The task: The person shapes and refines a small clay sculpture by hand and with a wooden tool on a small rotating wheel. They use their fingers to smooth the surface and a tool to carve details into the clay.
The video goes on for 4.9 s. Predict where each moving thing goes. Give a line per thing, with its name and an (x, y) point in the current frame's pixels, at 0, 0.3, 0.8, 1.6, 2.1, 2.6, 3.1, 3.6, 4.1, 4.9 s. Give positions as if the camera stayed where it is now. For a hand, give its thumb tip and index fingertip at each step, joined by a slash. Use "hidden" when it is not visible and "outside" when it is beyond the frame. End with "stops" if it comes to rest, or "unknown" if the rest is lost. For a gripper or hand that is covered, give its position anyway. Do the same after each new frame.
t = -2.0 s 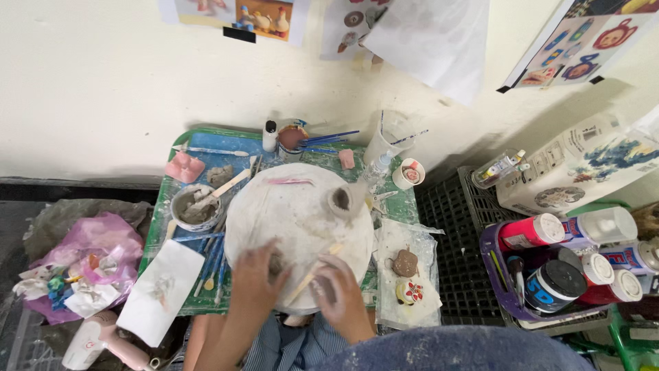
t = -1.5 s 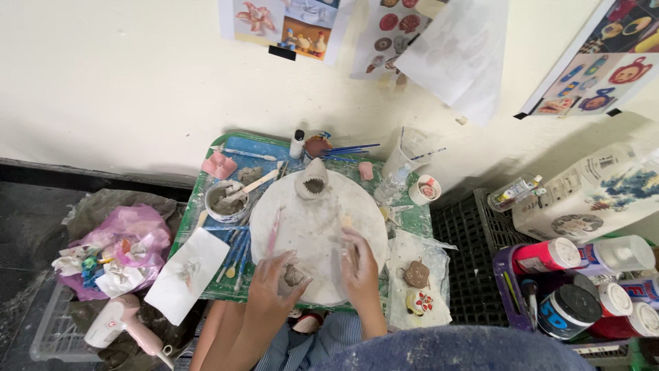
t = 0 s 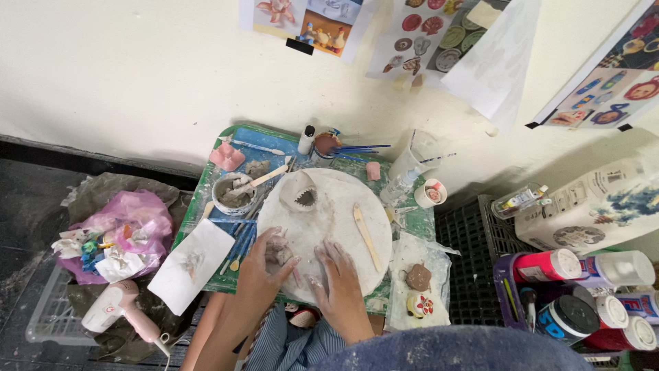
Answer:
rough lump of grey clay: (277, 253) (314, 257) (378, 202) (371, 194) (376, 194) (390, 235) (375, 277) (340, 268) (311, 258) (375, 249)
left hand: (297, 261)/(276, 228) (316, 265)/(309, 238) (332, 283)/(333, 261) (329, 281)/(330, 253) (326, 280)/(328, 252) (315, 264)/(314, 238) (302, 248)/(298, 222) (312, 273)/(302, 253) (312, 271)/(296, 244) (258, 174)/(255, 168)
right hand: (313, 280)/(319, 250) (333, 267)/(332, 243) (365, 202)/(368, 188) (353, 195)/(359, 182) (359, 197)/(363, 181) (377, 230)/(377, 218) (362, 273)/(362, 258) (337, 263)/(338, 243) (323, 262)/(319, 241) (376, 240)/(369, 236)

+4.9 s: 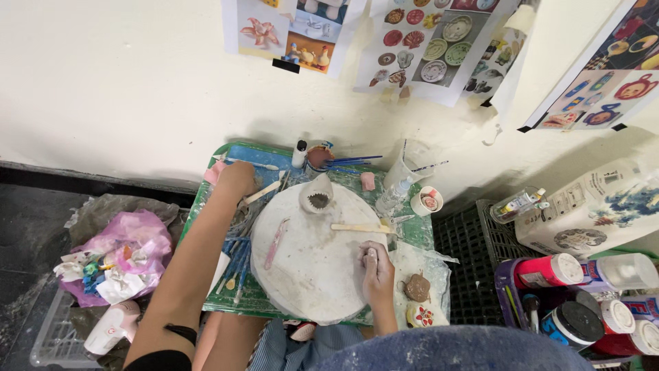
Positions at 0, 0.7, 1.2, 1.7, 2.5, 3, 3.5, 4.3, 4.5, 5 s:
toothed clay shark sculpture: (316, 196) (316, 196) (316, 196) (316, 196) (316, 196) (316, 196) (316, 196) (316, 196) (316, 196) (319, 287)
rough lump of grey clay: (368, 260) (319, 301) (373, 262) (341, 240) (325, 247) (327, 252) (328, 258) (326, 250) stops
left hand: (251, 187)/(248, 181) (332, 308)/(330, 278) (271, 265)/(242, 235) (289, 278)/(248, 237) (287, 278)/(252, 238) (294, 278)/(258, 233) (290, 271)/(258, 230) (277, 292)/(260, 250) (289, 305)/(265, 267) (301, 308)/(277, 269)
right hand: (368, 251)/(361, 247) (331, 282)/(329, 270) (365, 235)/(372, 235) (341, 224)/(342, 219) (334, 238)/(329, 228) (334, 240)/(330, 230) (333, 241)/(329, 232) (336, 276)/(338, 258) (311, 300)/(336, 263) (320, 296)/(352, 246)

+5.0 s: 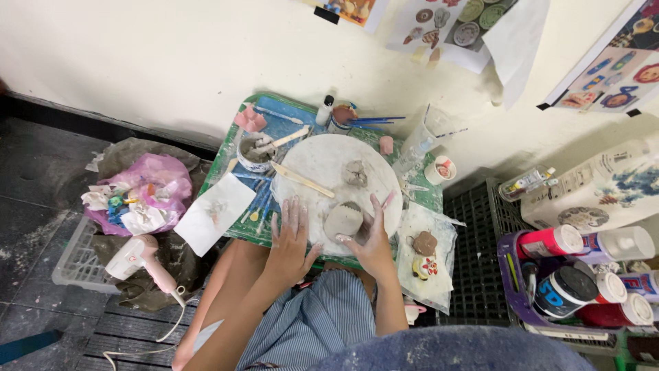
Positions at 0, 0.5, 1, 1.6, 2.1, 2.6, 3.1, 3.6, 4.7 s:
toothed clay shark sculpture: (343, 222) (349, 217) (354, 222) (359, 220) (357, 216) (357, 216) (357, 215) (357, 219) (351, 211)
left hand: (322, 245)/(303, 208) (326, 246)/(306, 207) (334, 252)/(324, 216) (341, 235)/(332, 197) (340, 231)/(335, 186) (347, 236)/(339, 188) (345, 232)/(335, 187) (342, 235)/(334, 184) (344, 227)/(332, 196)
right hand: (340, 237)/(373, 195) (336, 229)/(385, 193) (346, 238)/(390, 197) (354, 238)/(386, 198) (355, 234)/(386, 193) (356, 234)/(387, 192) (357, 230)/(392, 191) (357, 240)/(388, 193) (352, 229)/(382, 189)

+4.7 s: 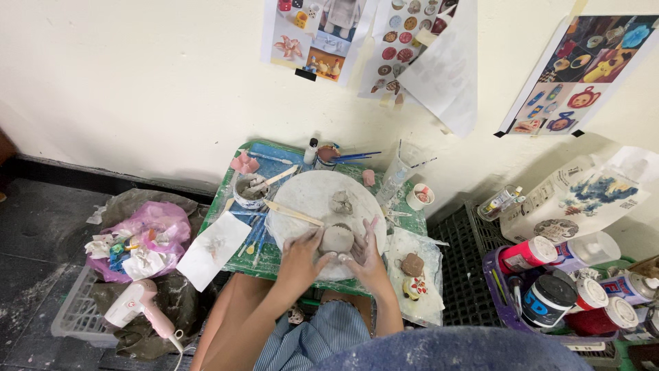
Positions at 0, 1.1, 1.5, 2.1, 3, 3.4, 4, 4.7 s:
toothed clay shark sculpture: (337, 239) (342, 241) (341, 245) (341, 245) (342, 246) (334, 246) (305, 215) (305, 215)
left hand: (333, 256)/(320, 227) (337, 252)/(324, 234) (332, 261)/(325, 235) (330, 261)/(325, 235) (331, 263)/(322, 236) (345, 273)/(315, 228) (307, 249)/(280, 213) (309, 247)/(284, 213)
right hand: (341, 258)/(366, 219) (346, 255)/(361, 221) (345, 261)/(360, 221) (343, 264)/(363, 218) (335, 267)/(357, 241) (350, 267)/(365, 238) (351, 247)/(353, 235) (342, 248)/(344, 238)

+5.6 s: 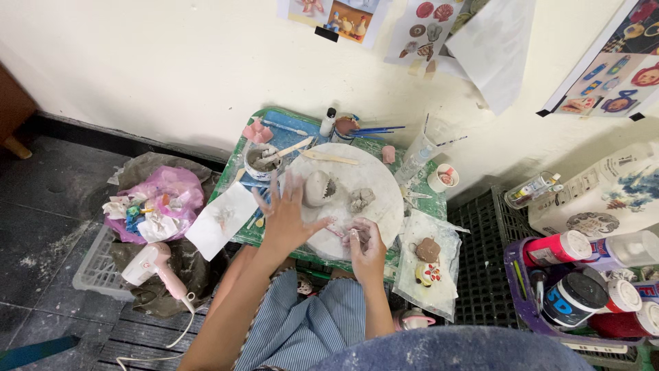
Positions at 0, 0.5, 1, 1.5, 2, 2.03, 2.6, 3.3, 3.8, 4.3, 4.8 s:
left hand: (330, 221)/(297, 179) (332, 219)/(298, 177) (334, 214)/(306, 181) (332, 218)/(308, 180) (334, 230)/(295, 187) (337, 231)/(296, 187) (345, 231)/(297, 193) (343, 230)/(298, 193) (336, 225)/(292, 188) (343, 236)/(293, 195) (323, 220)/(296, 176)
right hand: (352, 232)/(355, 221) (355, 230)/(356, 220) (356, 229)/(357, 220) (359, 228)/(360, 221) (367, 226)/(369, 217) (366, 227)/(368, 217) (363, 228)/(365, 220) (355, 231)/(356, 225) (351, 232)/(352, 225) (352, 232)/(352, 224) (364, 228)/(364, 221)

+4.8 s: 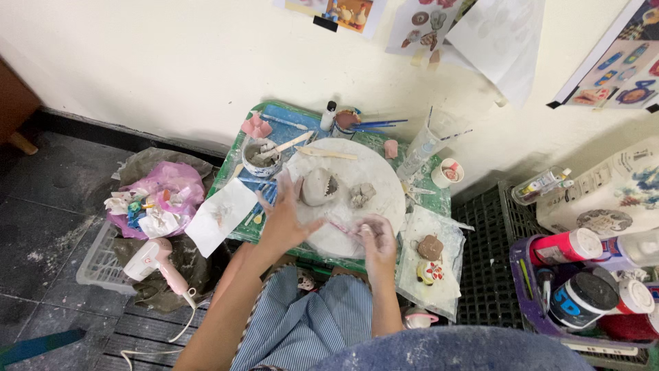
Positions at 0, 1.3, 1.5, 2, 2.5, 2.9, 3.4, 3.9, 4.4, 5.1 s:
toothed clay shark sculpture: (317, 188) (320, 181) (321, 184) (318, 186) (318, 200) (322, 203) (321, 204) (328, 207) (356, 216) (377, 212)
left hand: (324, 220)/(296, 175) (333, 223)/(294, 164) (333, 222)/(294, 168) (320, 215)/(293, 167) (306, 226)/(290, 180) (307, 234)/(292, 190) (303, 222)/(289, 181) (310, 236)/(293, 199) (308, 227)/(297, 190) (342, 266)/(319, 216)
right hand: (365, 228)/(365, 220) (376, 217)/(381, 205) (377, 216)/(382, 205) (377, 218)/(380, 207) (383, 211)/(398, 197) (319, 222)/(360, 186) (314, 220)/(360, 183) (316, 221)/(368, 188) (340, 228)/(396, 205) (377, 233)/(416, 210)

